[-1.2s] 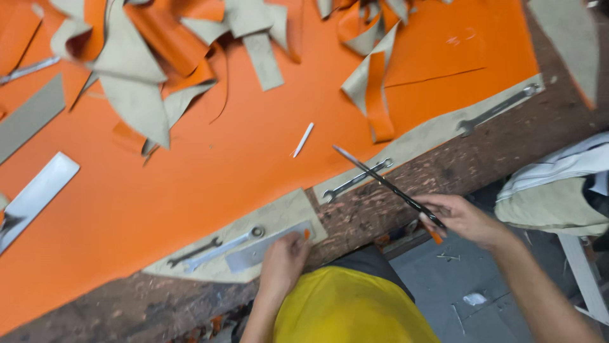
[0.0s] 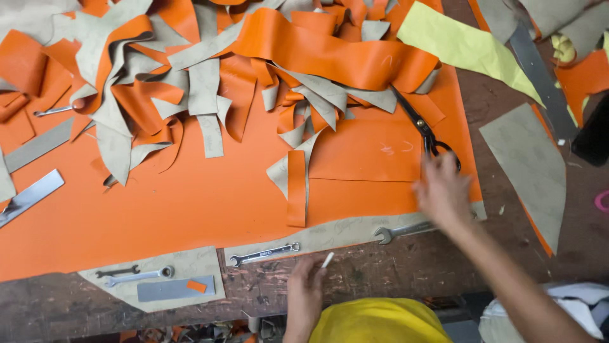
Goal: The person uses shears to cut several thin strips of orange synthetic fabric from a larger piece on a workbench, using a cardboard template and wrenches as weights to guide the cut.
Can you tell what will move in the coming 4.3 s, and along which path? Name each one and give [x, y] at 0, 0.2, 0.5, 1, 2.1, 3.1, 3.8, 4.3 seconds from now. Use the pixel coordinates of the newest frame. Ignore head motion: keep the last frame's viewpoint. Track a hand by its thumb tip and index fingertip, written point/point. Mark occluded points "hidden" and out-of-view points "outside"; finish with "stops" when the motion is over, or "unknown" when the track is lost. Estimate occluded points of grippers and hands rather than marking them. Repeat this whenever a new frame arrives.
white marking pen: [326, 261] [352, 247] [387, 227] hidden hidden hidden hidden [469, 277]
small silver wrench: [265, 253] [265, 253] [264, 253] [258, 215] [235, 166] stops
large silver wrench: [421, 227] [421, 227] [421, 227] [427, 230] [387, 177] stops
long orange fabric strip with beige backing: [352, 232] [352, 232] [352, 232] [352, 232] [344, 239] [366, 255] [364, 278] [381, 284]
long orange fabric strip with beige backing: hidden hidden hidden hidden [340, 214] [340, 214] [348, 228] [365, 258]
left hand: [321, 267]/[321, 255] [346, 258]/[341, 247] [286, 261]/[287, 242] [241, 221]/[244, 220] [313, 274]/[302, 254] [296, 279]/[296, 272] [331, 277]/[327, 248] [363, 267]/[367, 252]
right hand: [413, 190]/[419, 163] [353, 256]/[344, 243] [382, 229]/[382, 232] [414, 235]/[411, 223] [428, 228]/[421, 213] [484, 251]/[471, 246] [457, 254]/[450, 225] [453, 282]/[447, 278]

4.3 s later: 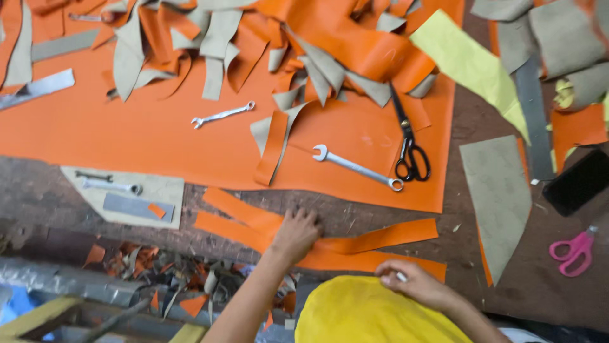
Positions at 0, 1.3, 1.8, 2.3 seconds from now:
white marking pen: [401, 276] [355, 230] [409, 228] [402, 225]
long orange fabric strip with beige backing: [319, 259] [243, 229] [296, 238] [298, 249]
long orange fabric strip with beige backing: [322, 243] [285, 202] [317, 217] [312, 218]
left hand: [307, 239]/[316, 227] [200, 199]/[156, 186] [235, 234]/[207, 227] [323, 259]/[276, 243]
right hand: [383, 275]/[381, 272] [337, 251]/[334, 245] [396, 239]/[395, 234] [393, 229]/[384, 211]

